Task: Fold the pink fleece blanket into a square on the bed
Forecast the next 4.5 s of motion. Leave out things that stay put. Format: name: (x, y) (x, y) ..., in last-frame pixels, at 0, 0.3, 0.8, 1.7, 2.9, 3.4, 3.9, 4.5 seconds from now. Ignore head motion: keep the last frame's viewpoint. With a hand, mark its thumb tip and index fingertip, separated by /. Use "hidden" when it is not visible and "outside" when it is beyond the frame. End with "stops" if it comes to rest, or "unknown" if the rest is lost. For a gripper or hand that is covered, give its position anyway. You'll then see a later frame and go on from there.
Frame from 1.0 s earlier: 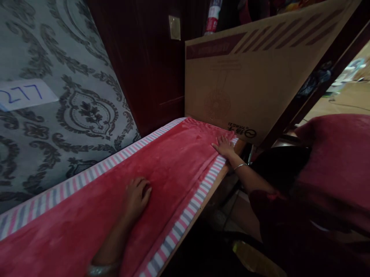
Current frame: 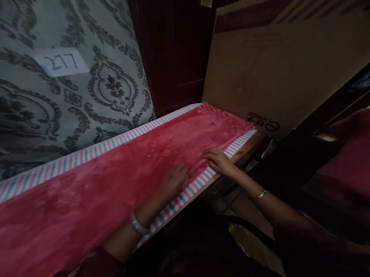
pink fleece blanket: (124, 181) (123, 176) (119, 181) (153, 163) (165, 158) (166, 156) (164, 156) (164, 154)
left hand: (186, 175)/(186, 176) (188, 179)/(189, 179) (173, 175)/(173, 161) (132, 155)/(125, 150) (130, 158)/(123, 151) stops
right hand: (206, 160)/(199, 158) (205, 159)/(200, 159) (191, 156)/(186, 150) (176, 122)/(175, 117) unknown

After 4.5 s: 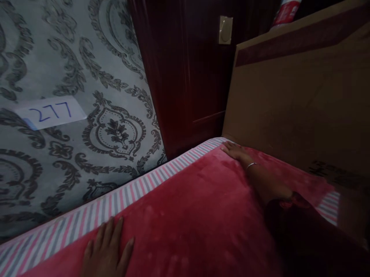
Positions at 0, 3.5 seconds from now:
pink fleece blanket: (179, 223) outside
right hand: (222, 148)/(222, 143) (184, 233)/(186, 216)

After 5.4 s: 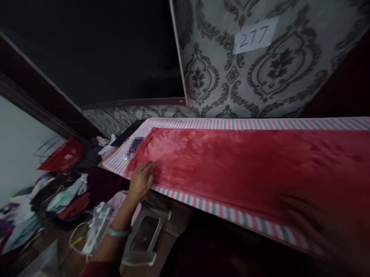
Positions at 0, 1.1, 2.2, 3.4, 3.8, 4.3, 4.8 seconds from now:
pink fleece blanket: (260, 169) (259, 170) (254, 171) (255, 166) (257, 168) (248, 166) (247, 165)
left hand: (153, 174)/(158, 163) (227, 146)/(222, 136) (204, 135)/(201, 127) (227, 135)/(221, 126) (304, 142)/(290, 129) (198, 132)/(194, 126) unknown

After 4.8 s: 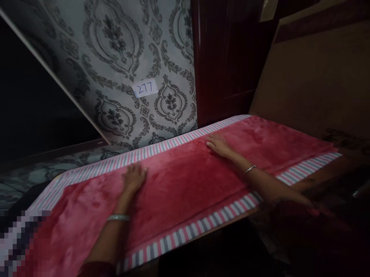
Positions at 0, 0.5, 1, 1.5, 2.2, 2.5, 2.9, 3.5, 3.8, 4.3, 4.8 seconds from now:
pink fleece blanket: (185, 181) (188, 183) (188, 179) (187, 178) (187, 182) (192, 180) (196, 178) (190, 183) (185, 184) (178, 191) hidden
right hand: (208, 143)/(205, 139) (209, 167)/(205, 158) (210, 167)/(205, 158) (180, 190)/(177, 174) (183, 175)/(180, 164) (184, 188)/(178, 175) (184, 200)/(174, 187) (185, 203)/(174, 192) (187, 203)/(176, 193) stops

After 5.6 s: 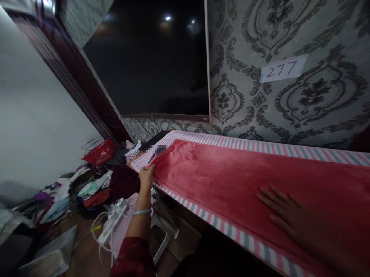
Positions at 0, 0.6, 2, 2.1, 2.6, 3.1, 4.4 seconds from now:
pink fleece blanket: hidden (315, 201) (333, 209) (334, 210) (336, 212) (337, 214) (328, 208)
right hand: (267, 215)/(256, 195) (263, 211)/(254, 192) (250, 158)/(249, 144) (252, 162)/(251, 149) (259, 162)/(258, 150) (264, 164)/(262, 152) (245, 152)/(249, 143)

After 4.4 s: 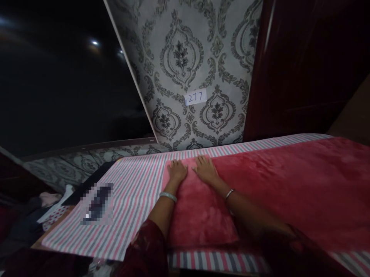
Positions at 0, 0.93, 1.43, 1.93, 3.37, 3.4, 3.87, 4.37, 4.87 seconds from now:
pink fleece blanket: (251, 192) (253, 194) (251, 194) (253, 192) (259, 196) (259, 195) (255, 196) (254, 194) (252, 196)
left hand: (186, 165)/(180, 160) (186, 167)/(181, 162) (186, 167)/(181, 161) (175, 165)/(175, 162) (203, 223)/(201, 198) (206, 227)/(203, 200) (220, 243)/(224, 216) (225, 243)/(229, 223) (177, 164)/(173, 157)
right hand: (194, 167)/(195, 158) (195, 170)/(198, 161) (196, 166)/(198, 159) (197, 164)/(199, 158) (215, 175)/(211, 163) (214, 174)/(210, 161) (208, 165)/(206, 153) (210, 164)/(210, 152) (193, 166)/(195, 156)

